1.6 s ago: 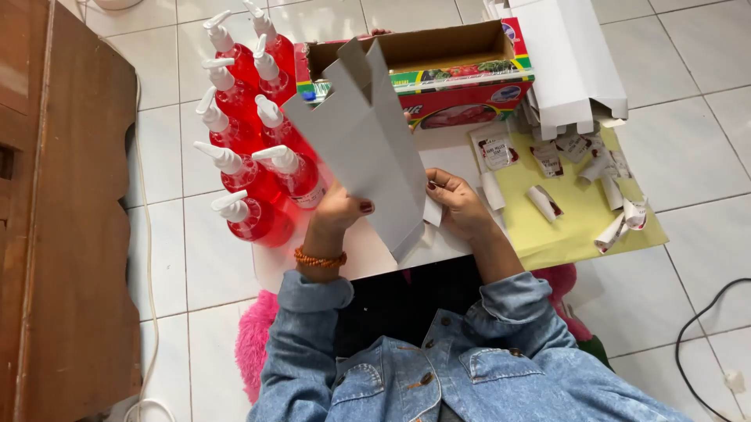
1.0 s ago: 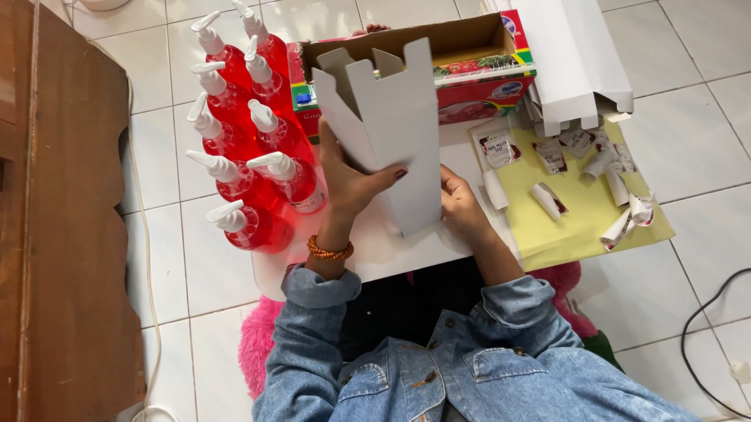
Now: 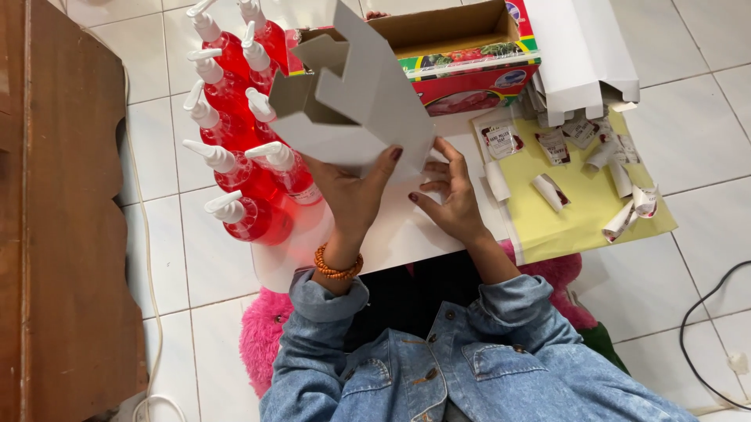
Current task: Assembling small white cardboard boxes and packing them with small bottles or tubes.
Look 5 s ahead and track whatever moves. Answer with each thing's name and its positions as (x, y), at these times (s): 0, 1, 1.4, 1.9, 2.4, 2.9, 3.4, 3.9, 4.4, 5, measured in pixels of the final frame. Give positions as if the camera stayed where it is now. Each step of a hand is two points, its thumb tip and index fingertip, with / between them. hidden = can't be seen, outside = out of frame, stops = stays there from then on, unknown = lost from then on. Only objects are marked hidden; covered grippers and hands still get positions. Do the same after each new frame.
white cardboard box: (358, 105) (364, 110) (381, 106) (489, 90) (502, 147) (486, 151) (500, 149) (509, 153) (510, 162) (439, 150)
left hand: (399, 150)/(328, 113) (408, 195)/(399, 148) (394, 173)/(384, 131) (413, 188)/(394, 117) (408, 193)/(407, 124) (424, 207)/(418, 149) (422, 203)/(403, 123) (417, 189)/(409, 136) (404, 188)/(402, 148) (387, 212)/(393, 169)
right hand: (410, 193)/(438, 138) (406, 198)/(438, 145) (406, 198)/(435, 150) (420, 195)/(424, 169) (417, 200)/(416, 192) (403, 225)/(415, 192) (440, 192)/(441, 199) (445, 200)/(443, 200) (428, 205)/(439, 185) (413, 205)/(432, 174)

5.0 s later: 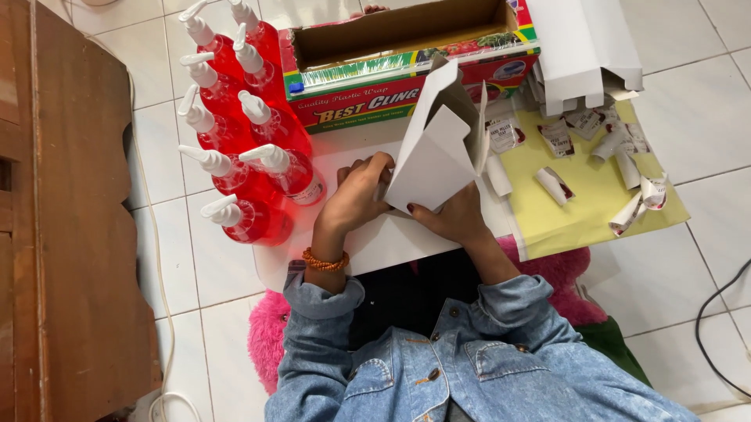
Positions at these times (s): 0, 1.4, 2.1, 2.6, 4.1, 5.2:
white cardboard box: (437, 147) (411, 169) (396, 172) (400, 170) (399, 174) (402, 179)
left hand: (386, 210)/(391, 167) (433, 203)/(383, 156) (416, 219)/(381, 157) (427, 214)/(382, 164) (392, 202)/(353, 110) (402, 192)/(375, 179)
right hand: (411, 203)/(430, 171) (403, 209)/(406, 189) (405, 218)/(418, 177) (409, 206)/(413, 193) (419, 189)/(432, 112) (422, 187)/(412, 133)

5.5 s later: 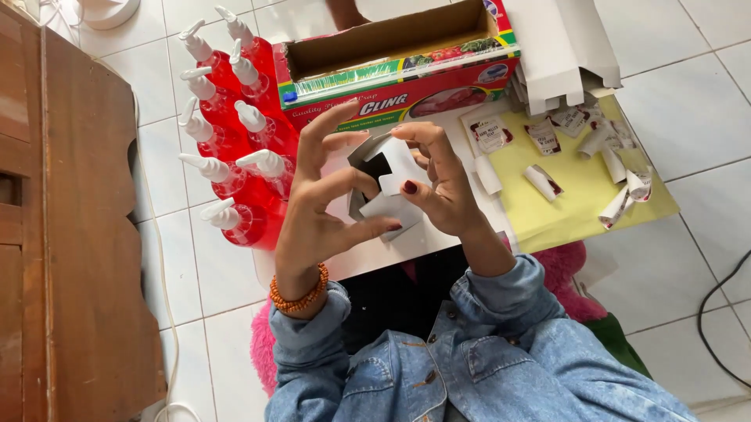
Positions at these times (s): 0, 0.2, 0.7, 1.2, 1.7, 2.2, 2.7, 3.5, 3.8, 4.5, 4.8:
white cardboard box: (390, 185) (391, 188) (394, 181) (395, 187) (386, 188) (392, 191) (392, 197) (384, 209) (398, 215) (411, 220) (409, 222)
left hand: (402, 224)/(379, 200) (403, 223)/(388, 206) (405, 190)/(362, 129) (392, 179)/(378, 165) (369, 194)/(354, 155) (366, 186)/(378, 140) (381, 194)/(380, 159) (382, 215)/(377, 189) (380, 210)/(383, 189) (389, 219)/(402, 198) (384, 218)/(397, 196)
right hand: (406, 184)/(398, 137) (407, 180)/(392, 149) (417, 182)/(408, 123) (409, 201)/(397, 144) (409, 199)/(380, 160) (402, 205)/(385, 151) (396, 229)/(412, 146) (389, 236)/(400, 181) (414, 263)/(432, 163) (406, 258)/(403, 208) (413, 257)/(400, 206)

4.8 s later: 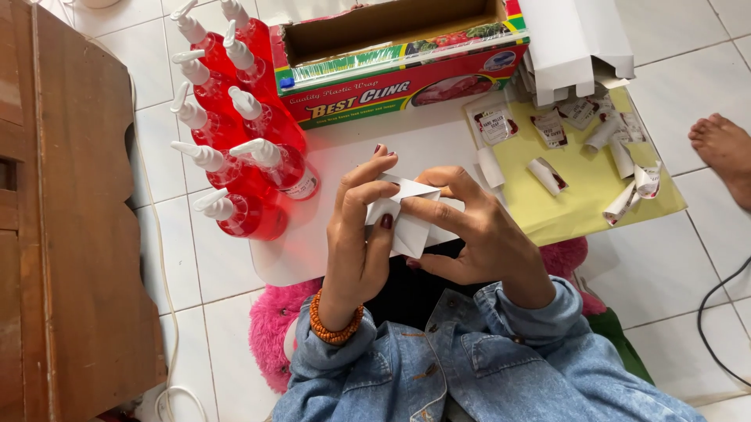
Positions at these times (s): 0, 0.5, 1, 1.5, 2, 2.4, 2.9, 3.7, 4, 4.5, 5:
white cardboard box: (408, 217) (412, 218) (414, 221) (402, 208) (402, 207) (402, 210) (410, 224) (402, 186) stops
left hand: (382, 213)/(397, 190) (386, 216)/(401, 196) (391, 219)/(412, 183) (409, 239)/(396, 202) (410, 241)/(399, 206) (404, 242)/(395, 200) (432, 253)/(397, 221) (437, 217)/(417, 178) (431, 217)/(426, 180) (418, 228)/(435, 188) (416, 221)/(436, 191)
right hand: (412, 253)/(399, 201) (411, 255)/(422, 205) (408, 258)/(420, 205) (406, 250)/(439, 176) (411, 247)/(448, 171) (408, 250)/(442, 176) (446, 264)/(439, 207) (437, 219)/(441, 196) (448, 281)/(485, 259) (427, 300)/(461, 277) (422, 298)/(453, 275)

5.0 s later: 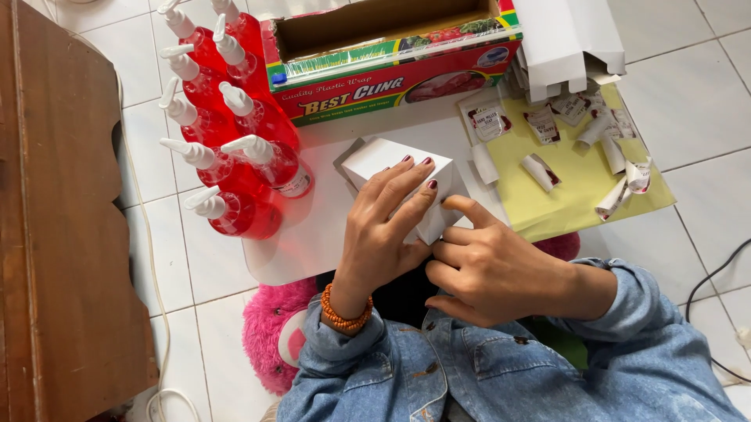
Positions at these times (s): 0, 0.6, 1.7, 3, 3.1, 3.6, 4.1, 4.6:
left hand: (413, 220)/(433, 190) (433, 242)/(443, 201) (439, 238)/(435, 203) (441, 232)/(463, 206) (438, 233)/(462, 206) (436, 233)/(461, 209) (437, 234)/(462, 210) (440, 229)/(458, 205)
right hand: (420, 297)/(450, 274) (420, 298)/(439, 270) (456, 250)/(463, 214) (456, 231)/(465, 216) (454, 232)/(464, 216) (452, 234)/(464, 219) (454, 234)/(462, 219) (462, 225)/(461, 218)

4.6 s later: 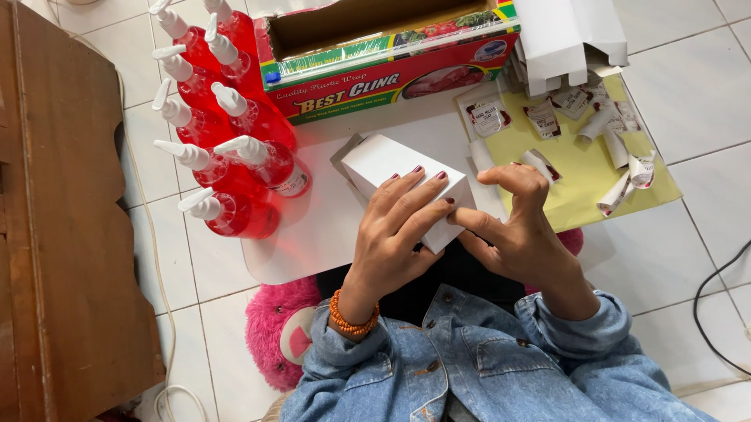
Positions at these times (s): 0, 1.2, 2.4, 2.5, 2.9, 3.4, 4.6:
left hand: (435, 226)/(451, 203) (438, 231)/(462, 206) (436, 228)/(450, 202) (435, 230)/(452, 204) (438, 230)/(457, 206) (436, 231)/(461, 212) (388, 229)/(363, 190)
right hand: (457, 222)/(455, 216) (457, 218)/(466, 215) (454, 230)/(451, 218) (454, 230)/(452, 219) (456, 222)/(455, 217) (454, 221)/(462, 220) (411, 273)/(431, 212)

